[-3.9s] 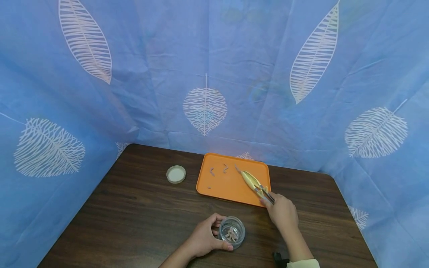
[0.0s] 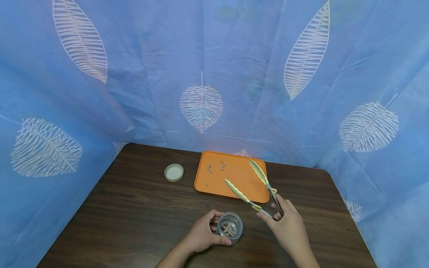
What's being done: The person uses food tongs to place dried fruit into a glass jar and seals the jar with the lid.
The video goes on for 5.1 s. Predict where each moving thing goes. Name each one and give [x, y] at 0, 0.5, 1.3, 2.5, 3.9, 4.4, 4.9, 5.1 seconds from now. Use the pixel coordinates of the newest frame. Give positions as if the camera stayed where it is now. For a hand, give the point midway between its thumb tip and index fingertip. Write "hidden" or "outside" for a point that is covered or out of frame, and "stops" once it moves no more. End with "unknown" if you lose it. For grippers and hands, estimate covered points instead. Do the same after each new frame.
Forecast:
yellow-tipped metal tongs: [261, 197] [254, 189] [246, 182] [238, 177] [239, 180] [243, 189] [249, 199] [251, 204]
crooked dried fruit bits: [223, 166] [223, 166] [223, 166] [223, 166] [221, 166] [224, 172] [226, 180] [228, 182]
right hand: [272, 204] [264, 195] [256, 187] [247, 183] [249, 186] [254, 195] [258, 207] [261, 213]

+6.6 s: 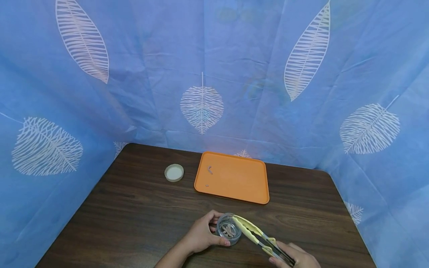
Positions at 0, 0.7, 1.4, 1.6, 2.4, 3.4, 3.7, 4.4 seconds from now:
yellow-tipped metal tongs: [263, 240] [263, 231] [249, 210] [244, 202] [230, 182] [226, 182] stops
right hand: [274, 251] [275, 238] [260, 216] [255, 207] [241, 185] [236, 187] stops

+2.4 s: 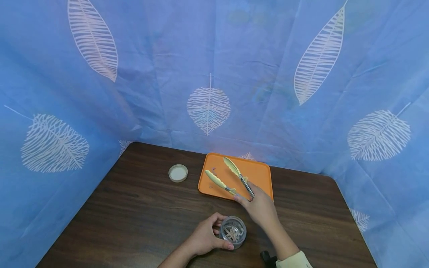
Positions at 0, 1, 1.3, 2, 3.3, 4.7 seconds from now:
yellow-tipped metal tongs: [235, 184] [230, 184] [230, 185] [232, 186] [255, 215] [273, 250]
curved dried fruit strip: [214, 170] [214, 170] [212, 171] [214, 171] [231, 189] hidden
right hand: [246, 188] [241, 189] [240, 189] [242, 191] [265, 223] [287, 257]

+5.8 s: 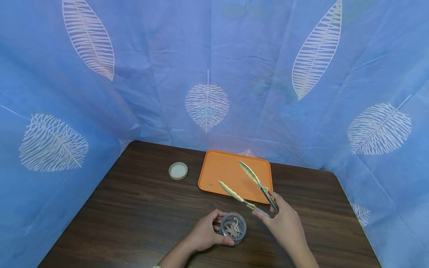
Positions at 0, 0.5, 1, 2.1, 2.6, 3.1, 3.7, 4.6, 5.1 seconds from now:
yellow-tipped metal tongs: [253, 195] [244, 186] [233, 190] [232, 191] [244, 200] [262, 222] [268, 227] [318, 223] hidden
small dried fruit piece: [210, 185] [210, 185] [210, 185] [212, 178] [220, 184] [232, 200] hidden hidden hidden
right hand: [266, 202] [254, 190] [245, 194] [244, 196] [255, 207] [274, 232] [281, 236] [328, 237] unknown

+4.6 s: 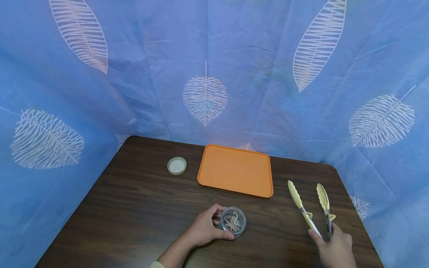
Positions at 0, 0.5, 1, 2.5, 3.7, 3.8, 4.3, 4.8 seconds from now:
yellow-tipped metal tongs: [318, 217] hidden hidden [311, 225] stops
left hand: [236, 223] [236, 223] [235, 223] [236, 223] [236, 223] [236, 223] [236, 223] [225, 219]

